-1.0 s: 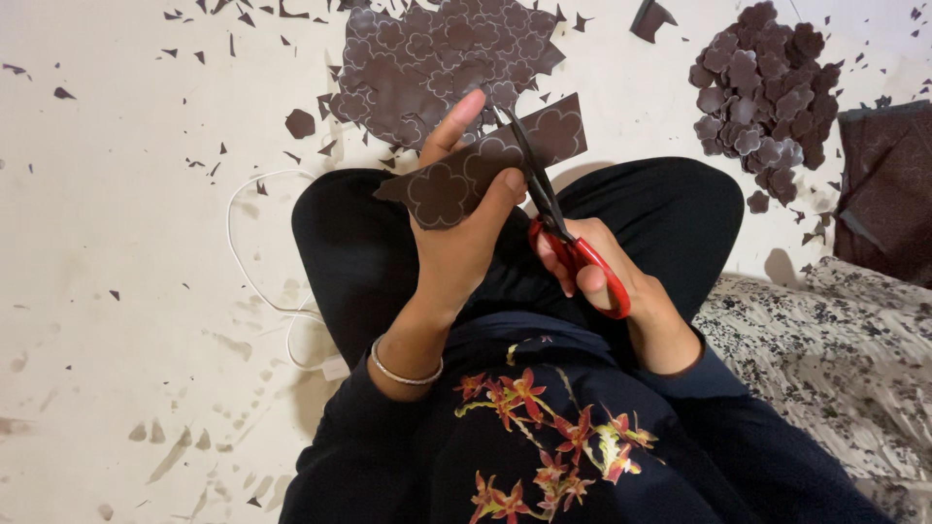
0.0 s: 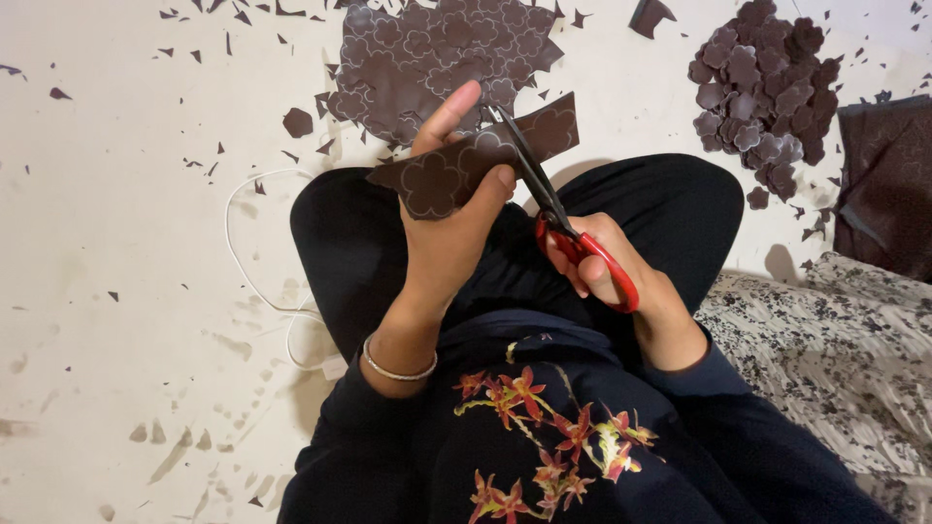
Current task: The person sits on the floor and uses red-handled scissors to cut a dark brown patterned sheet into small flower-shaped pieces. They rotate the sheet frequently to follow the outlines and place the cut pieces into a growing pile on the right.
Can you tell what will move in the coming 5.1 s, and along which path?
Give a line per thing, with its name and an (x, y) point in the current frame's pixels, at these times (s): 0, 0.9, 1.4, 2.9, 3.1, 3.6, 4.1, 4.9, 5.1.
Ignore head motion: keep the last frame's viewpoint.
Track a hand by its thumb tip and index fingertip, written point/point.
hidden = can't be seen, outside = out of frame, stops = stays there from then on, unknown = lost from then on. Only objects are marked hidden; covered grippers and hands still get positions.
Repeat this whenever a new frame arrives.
red-handled scissors: (558, 218) (560, 219) (560, 220) (560, 215) (560, 215) (609, 172) (562, 209) stops
brown flower-patterned sheet strip: (463, 166) (448, 164) (434, 148) (467, 156) (464, 156) (531, 163) (504, 129) (514, 138) (514, 138)
left hand: (512, 170)/(470, 98) (498, 171)/(466, 106) (486, 164)/(470, 123) (520, 178)/(505, 139) (514, 180)/(498, 140) (539, 208)/(542, 172) (513, 166)/(511, 161) (518, 176)/(517, 175) (519, 175)/(517, 176)
right hand: (602, 270)/(564, 260) (595, 264)/(578, 269) (588, 260)/(575, 269) (600, 265)/(559, 248) (598, 264)/(562, 249) (555, 212)/(554, 205) (572, 265)/(524, 208) (602, 274)/(552, 242) (604, 273)/(558, 244)

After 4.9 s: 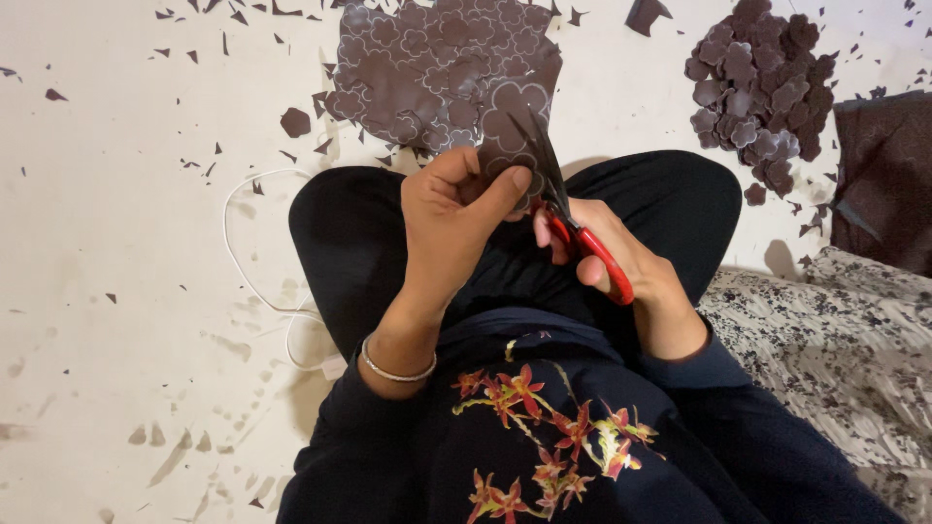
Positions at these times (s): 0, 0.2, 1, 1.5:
left hand: (519, 175)/(517, 175) (519, 174)/(518, 175) (522, 182)/(519, 184) (528, 167)/(512, 153)
right hand: (605, 273)/(552, 242) (606, 272)/(558, 243) (616, 276)/(567, 245) (592, 271)/(531, 230)

